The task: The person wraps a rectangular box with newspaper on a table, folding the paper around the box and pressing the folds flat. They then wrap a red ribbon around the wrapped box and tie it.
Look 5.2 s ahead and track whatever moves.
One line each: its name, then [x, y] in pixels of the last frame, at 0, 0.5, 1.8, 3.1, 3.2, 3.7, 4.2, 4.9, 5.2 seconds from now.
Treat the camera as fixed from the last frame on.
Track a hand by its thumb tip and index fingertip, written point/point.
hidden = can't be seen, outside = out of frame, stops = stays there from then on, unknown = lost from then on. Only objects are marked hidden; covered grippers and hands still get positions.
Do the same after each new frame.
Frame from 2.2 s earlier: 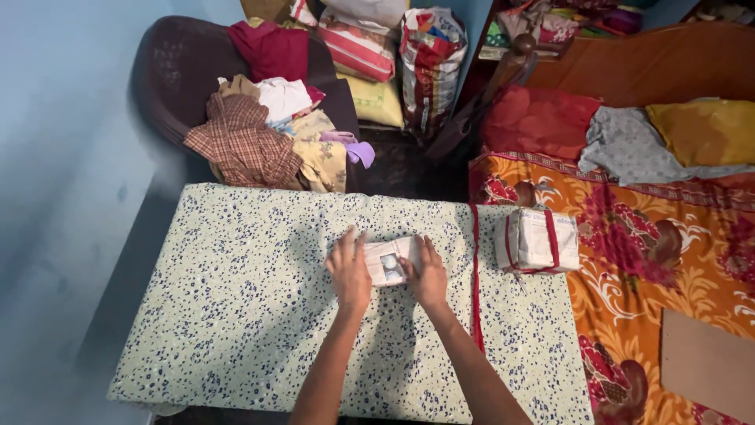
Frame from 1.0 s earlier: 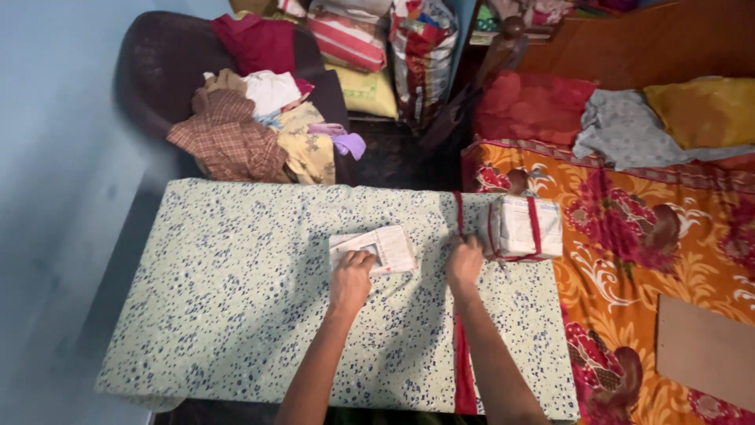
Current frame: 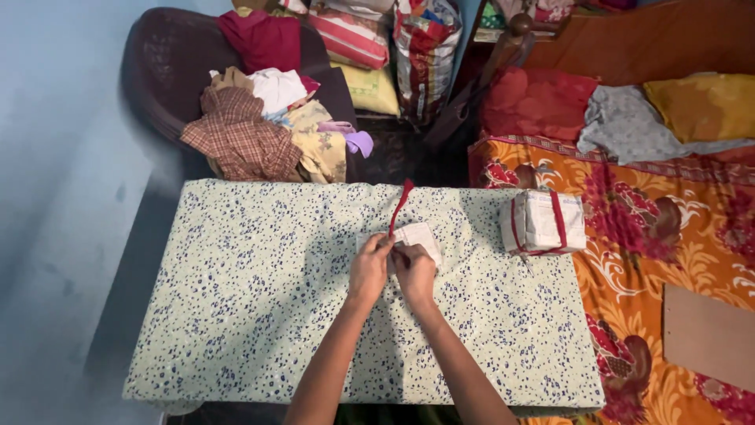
small newspaper-wrapped box: [399, 248] [401, 248] [404, 246] [406, 241] [408, 241] [403, 247] [403, 250] [404, 232] [402, 223]
red ribbon: [392, 236] [393, 229] [400, 260] [402, 262] [402, 262] [402, 269] [401, 270] [399, 249] [396, 238]
left hand: [383, 254]/[393, 237] [392, 250]/[392, 240] [398, 227]/[400, 225] [401, 247]/[396, 200] [400, 243]/[401, 197] [393, 256]/[401, 245] [371, 271]/[402, 249] [381, 250]/[398, 221] [381, 238]/[395, 210]
right hand: [397, 255]/[397, 246] [401, 263]/[403, 262] [397, 267]/[392, 274] [398, 265]/[392, 270] [398, 264]/[392, 269] [399, 268]/[394, 273] [398, 270]/[391, 274] [395, 253]/[389, 263] [392, 240]/[387, 249]

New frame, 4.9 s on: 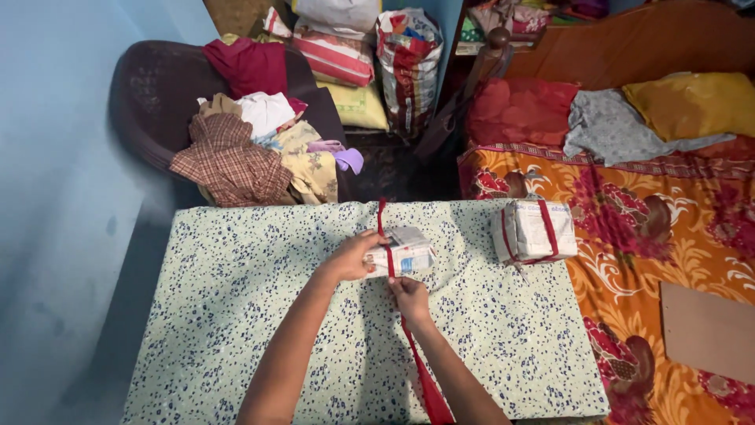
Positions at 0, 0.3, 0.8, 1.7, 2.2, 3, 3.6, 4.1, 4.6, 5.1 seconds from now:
small newspaper-wrapped box: [395, 253] [393, 244] [394, 237] [397, 243] [397, 243] [385, 257] [389, 258] stops
red ribbon: [392, 269] [388, 258] [388, 249] [434, 274] [390, 255] [382, 243] stops
left hand: [373, 272]/[389, 242] [373, 259]/[385, 230] [389, 266]/[383, 225] [393, 271]/[385, 233] [391, 273]/[383, 234] [384, 269]/[387, 257] [381, 254]/[382, 249] [381, 240]/[374, 234] [380, 231]/[376, 234] [380, 287]/[365, 243]
right hand: [387, 274]/[383, 284] [384, 261]/[380, 269] [388, 257]/[382, 262] [422, 251]/[416, 244] [427, 239]/[428, 233] [396, 217]/[394, 211] [390, 251]/[390, 245] [390, 270]/[385, 257] [391, 259]/[386, 242] [388, 258]/[385, 238]

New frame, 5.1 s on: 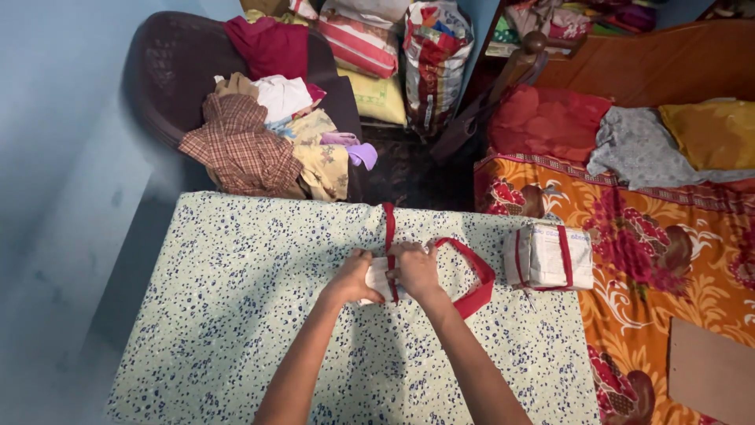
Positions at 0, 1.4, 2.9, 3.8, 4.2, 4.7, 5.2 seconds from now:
small newspaper-wrapped box: [395, 275] [409, 310] [396, 288] [395, 290] [403, 305] [405, 298] [400, 293]
red ribbon: [392, 262] [419, 274] [402, 259] [395, 267] [397, 268] [399, 262] [400, 258]
left hand: [380, 303]/[370, 254] [424, 265]/[418, 259] [387, 274]/[391, 274] [378, 297]/[391, 271] [386, 297]/[397, 277] [393, 278]/[397, 278] [382, 285]/[390, 271]
right hand: [392, 276]/[392, 254] [408, 327]/[412, 317] [392, 304]/[395, 287] [390, 298]/[394, 271] [397, 303]/[399, 279] [395, 280]/[395, 267] [408, 277]/[403, 270]

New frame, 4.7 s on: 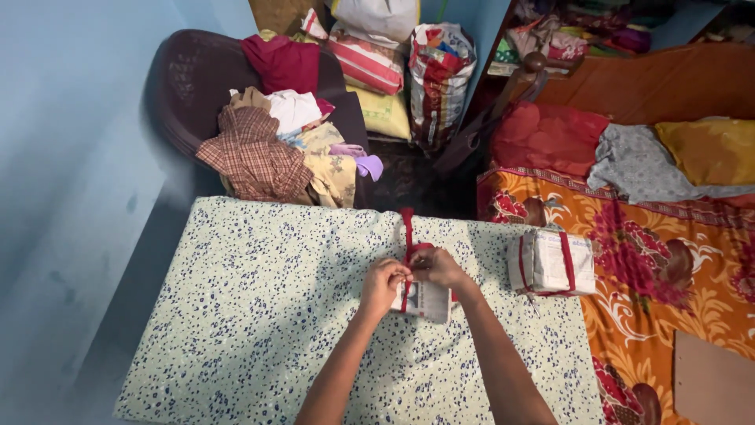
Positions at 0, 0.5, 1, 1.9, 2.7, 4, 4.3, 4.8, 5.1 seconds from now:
red ribbon: [409, 260] [411, 255] [417, 256] [406, 262] [403, 279] [408, 280] [410, 283] [417, 289] [423, 288]
left hand: [403, 275]/[408, 274] [393, 281]/[401, 268] [401, 276]/[402, 267] [406, 294]/[405, 286] [415, 308]/[409, 301] [420, 304]/[417, 299] [419, 303]/[416, 293] [424, 309]/[421, 302] [424, 309]/[422, 306]
right hand: [406, 277]/[405, 264] [418, 273]/[413, 266] [421, 276]/[419, 273] [426, 277]/[424, 275] [409, 285]/[410, 281] [425, 311]/[424, 297] [427, 307]/[425, 303] [450, 298]/[452, 288] [482, 271]/[497, 272]

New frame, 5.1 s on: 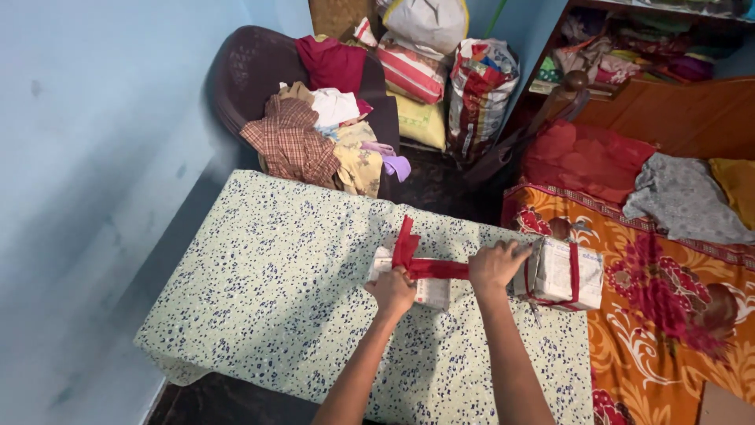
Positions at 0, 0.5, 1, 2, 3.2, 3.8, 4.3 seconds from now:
left hand: [413, 285]/[411, 281] [411, 285]/[409, 274] [409, 285]/[408, 272] [400, 292]/[400, 278] [395, 292]/[393, 281] [380, 275]/[383, 264] [396, 264]/[397, 258]
right hand: [474, 257]/[489, 262] [435, 259]/[433, 256] [495, 238]/[503, 237] [413, 266]/[409, 261] [403, 267]/[406, 246] [407, 269]/[419, 273] [408, 267]/[422, 270]

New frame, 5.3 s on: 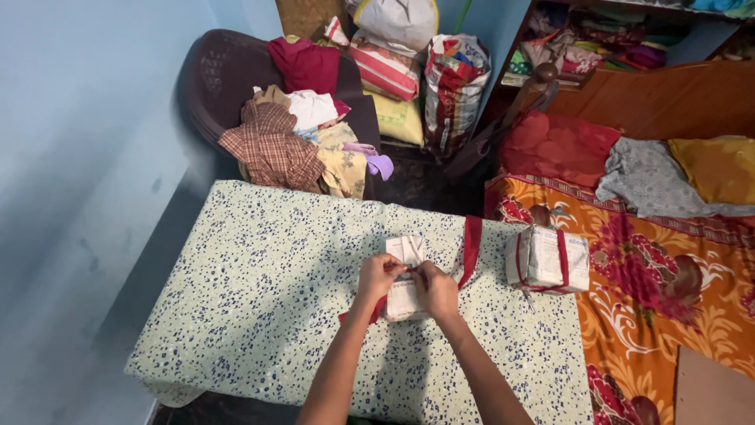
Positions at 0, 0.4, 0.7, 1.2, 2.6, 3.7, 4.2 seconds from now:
left hand: [409, 265]/[406, 263] [410, 258]/[405, 258] [408, 259]/[405, 259] [409, 267]/[403, 267] [416, 310]/[401, 278] [361, 295]/[388, 265] [377, 279]/[371, 268]
right hand: [413, 271]/[419, 271] [419, 271]/[423, 272] [423, 274]/[427, 274] [423, 273]/[427, 270] [393, 264]/[388, 260] [417, 235]/[422, 228] [424, 233]/[424, 230]

